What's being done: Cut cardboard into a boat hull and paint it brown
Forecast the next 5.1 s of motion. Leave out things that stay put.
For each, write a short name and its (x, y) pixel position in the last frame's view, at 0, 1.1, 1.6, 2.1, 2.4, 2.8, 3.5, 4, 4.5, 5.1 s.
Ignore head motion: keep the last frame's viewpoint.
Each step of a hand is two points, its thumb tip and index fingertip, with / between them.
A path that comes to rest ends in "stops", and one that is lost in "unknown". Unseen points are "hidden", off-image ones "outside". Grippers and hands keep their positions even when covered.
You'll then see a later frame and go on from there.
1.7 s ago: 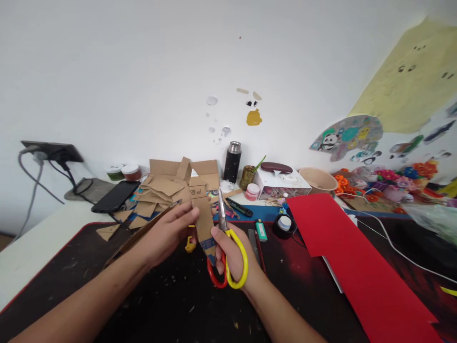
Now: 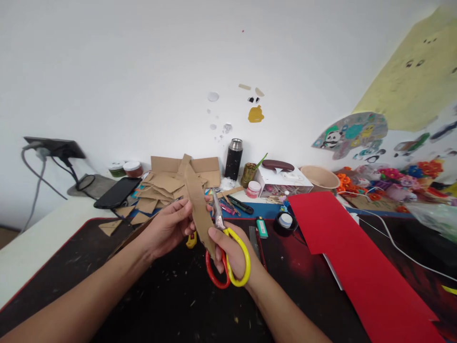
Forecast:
scissors with red and yellow handles: (223, 238) (214, 241) (210, 248) (212, 247) stops
pointed cardboard strip: (199, 211) (188, 200) (186, 199) (189, 200) stops
left hand: (196, 203)/(205, 202) (192, 193)/(190, 201) (190, 192)/(182, 200) (194, 195)/(185, 204) stops
right hand: (208, 227)/(210, 240) (210, 232)/(197, 240) (189, 249)/(197, 252) (188, 250)/(199, 250) (189, 249)/(198, 249) (190, 247)/(201, 251) (190, 245)/(201, 251) (191, 243)/(200, 251) (197, 237)/(197, 251) (196, 245)/(194, 245)

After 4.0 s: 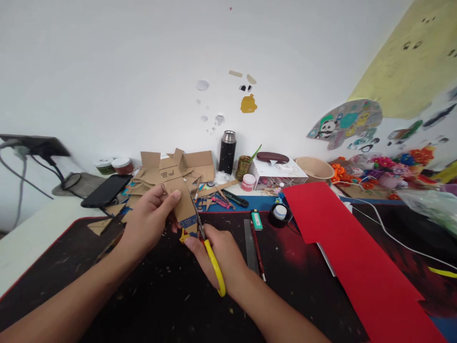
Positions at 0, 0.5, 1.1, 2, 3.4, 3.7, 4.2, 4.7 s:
pointed cardboard strip: (180, 197) (178, 196) (178, 198) (180, 199) (179, 197) (184, 203) (186, 204) (190, 209)
left hand: (185, 191)/(178, 200) (182, 189)/(175, 200) (182, 190)/(176, 200) (185, 192)/(175, 203) (182, 191)/(177, 200) (191, 196)/(185, 205) (194, 199)/(187, 207) (198, 203)/(191, 207)
right hand: (183, 239)/(193, 246) (188, 232)/(189, 246) (185, 241)/(186, 241) (176, 250)/(196, 246) (180, 247)/(184, 242) (175, 245)/(188, 242) (181, 239)/(187, 237) (183, 240)/(194, 240)

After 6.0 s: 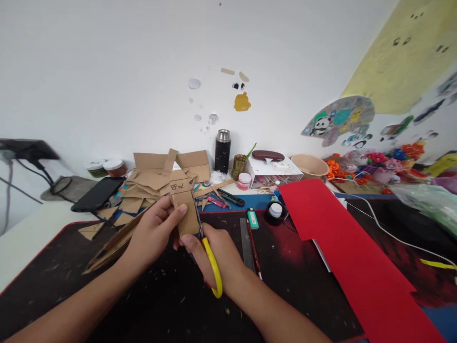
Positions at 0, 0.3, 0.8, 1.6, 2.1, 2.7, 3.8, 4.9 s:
scissors with red and yellow handles: (205, 241) (205, 241) (206, 236) (214, 230) (189, 258) (154, 307) stops
pointed cardboard strip: (185, 211) (185, 211) (183, 207) (191, 224) (146, 190) (167, 185) (202, 216) (200, 217)
left hand: (192, 206)/(186, 207) (192, 207)/(184, 210) (186, 200)/(183, 207) (197, 214)/(199, 215) (152, 178)/(151, 182) (177, 191)/(174, 199) (192, 218)/(196, 209) (197, 228)/(199, 210)
right hand: (179, 237)/(187, 244) (180, 236)/(187, 243) (195, 221)/(193, 243) (202, 212)/(200, 231) (164, 261)/(176, 269) (158, 288)/(162, 283) (216, 201)/(215, 220) (212, 203)/(210, 231)

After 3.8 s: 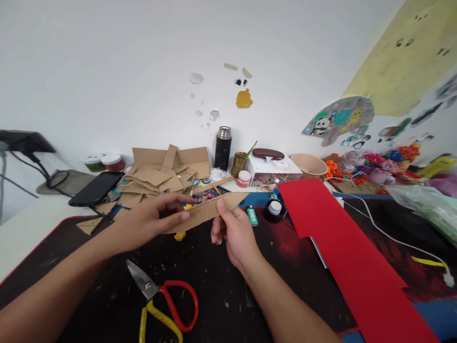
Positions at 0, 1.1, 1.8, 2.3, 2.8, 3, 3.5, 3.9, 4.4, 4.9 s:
scissors with red and yellow handles: (156, 299) (156, 299) (156, 299) (154, 300) (154, 295) (156, 293) (168, 296) (178, 246) (193, 209) (197, 210)
pointed cardboard strip: (204, 212) (201, 213) (166, 205) (161, 198) (157, 198) (156, 197) (147, 194) (139, 179) (169, 199) (182, 201)
left hand: (193, 214)/(197, 205) (198, 224)/(199, 206) (178, 190)/(167, 199) (168, 180)/(157, 190) (163, 177)/(153, 190) (161, 176)/(153, 188) (155, 173)/(149, 180) (150, 160)/(143, 165) (180, 179)/(181, 182) (190, 187)/(188, 187)
right hand: (218, 197)/(216, 217) (213, 200)/(211, 227) (190, 221)/(189, 230) (150, 340)/(167, 299) (152, 337)/(165, 301) (154, 328)/(167, 295) (168, 309)/(175, 296) (188, 249)/(184, 249) (194, 209)/(196, 209) (198, 209)/(199, 207)

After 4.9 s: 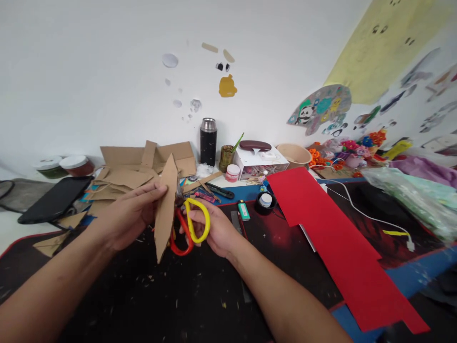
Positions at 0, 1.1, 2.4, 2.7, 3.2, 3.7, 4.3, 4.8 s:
scissors with red and yellow handles: (184, 214) (189, 213) (186, 225) (187, 226) (189, 226) stops
pointed cardboard strip: (166, 206) (151, 193) (167, 202) (168, 204) stops
left hand: (173, 190)/(172, 189) (157, 177)/(150, 182) (170, 188)/(158, 198) (172, 190)/(161, 197) (173, 191)/(164, 198) stops
right hand: (185, 213)/(186, 210) (197, 203)/(171, 210) (163, 228)/(178, 232) (164, 229)/(176, 230) (165, 230)/(178, 232) (166, 229)/(179, 232) stops

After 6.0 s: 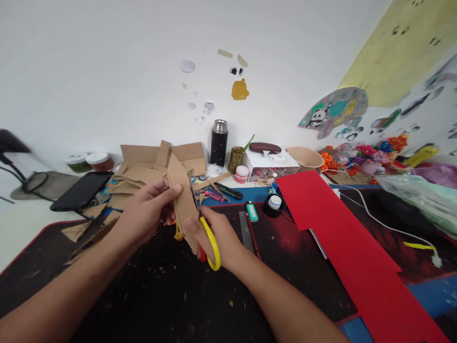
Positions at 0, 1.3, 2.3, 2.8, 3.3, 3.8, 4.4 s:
pointed cardboard strip: (184, 201) (185, 203) (185, 203) (181, 206) (186, 214) stops
left hand: (188, 188)/(180, 195) (189, 190)/(181, 198) (188, 190)/(182, 197) (183, 183)/(180, 196) (191, 193)/(184, 205) stops
right hand: (179, 222)/(188, 227) (183, 219)/(196, 231) (183, 218)/(193, 230) (176, 227)/(184, 230) (180, 220)/(189, 229) (185, 216)/(194, 231) (187, 214)/(193, 233)

